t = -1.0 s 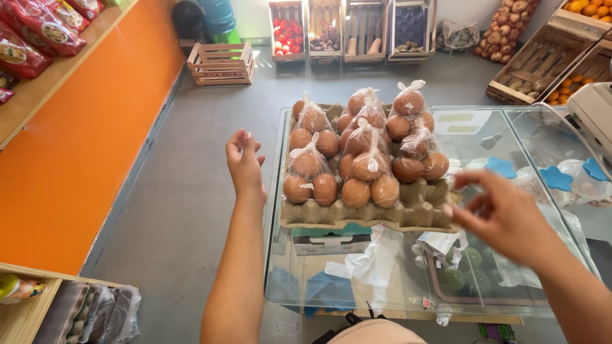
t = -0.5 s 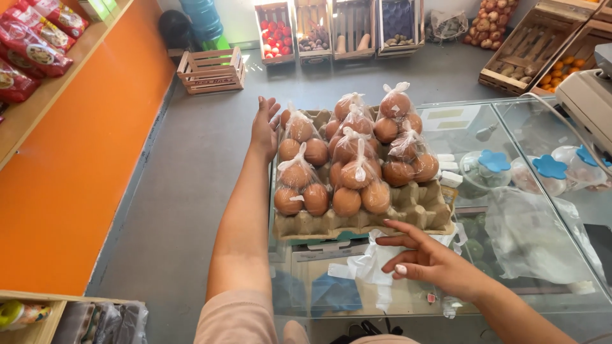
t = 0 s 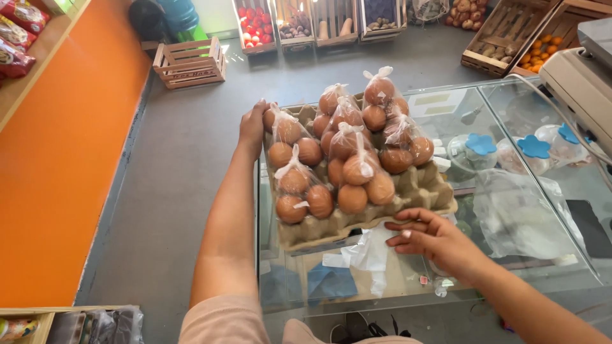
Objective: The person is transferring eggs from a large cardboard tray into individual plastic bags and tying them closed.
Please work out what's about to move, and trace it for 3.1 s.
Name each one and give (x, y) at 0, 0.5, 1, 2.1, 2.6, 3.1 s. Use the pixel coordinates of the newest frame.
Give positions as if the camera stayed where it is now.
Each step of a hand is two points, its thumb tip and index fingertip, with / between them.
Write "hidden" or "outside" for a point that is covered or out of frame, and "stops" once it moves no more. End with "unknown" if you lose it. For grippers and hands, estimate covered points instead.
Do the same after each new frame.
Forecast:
cardboard egg tray with bagged eggs: (356, 172) (390, 186) (432, 187) (492, 163) (526, 148) (524, 148)
left hand: (263, 101)/(275, 106) (289, 201)/(284, 185) (414, 292)/(389, 248) (395, 190)/(389, 172) (449, 192)/(417, 166) (455, 196)/(422, 166)
right hand: (404, 234)/(397, 219) (510, 196)/(506, 177) (522, 281)/(511, 250) outside/(580, 197) outside outside

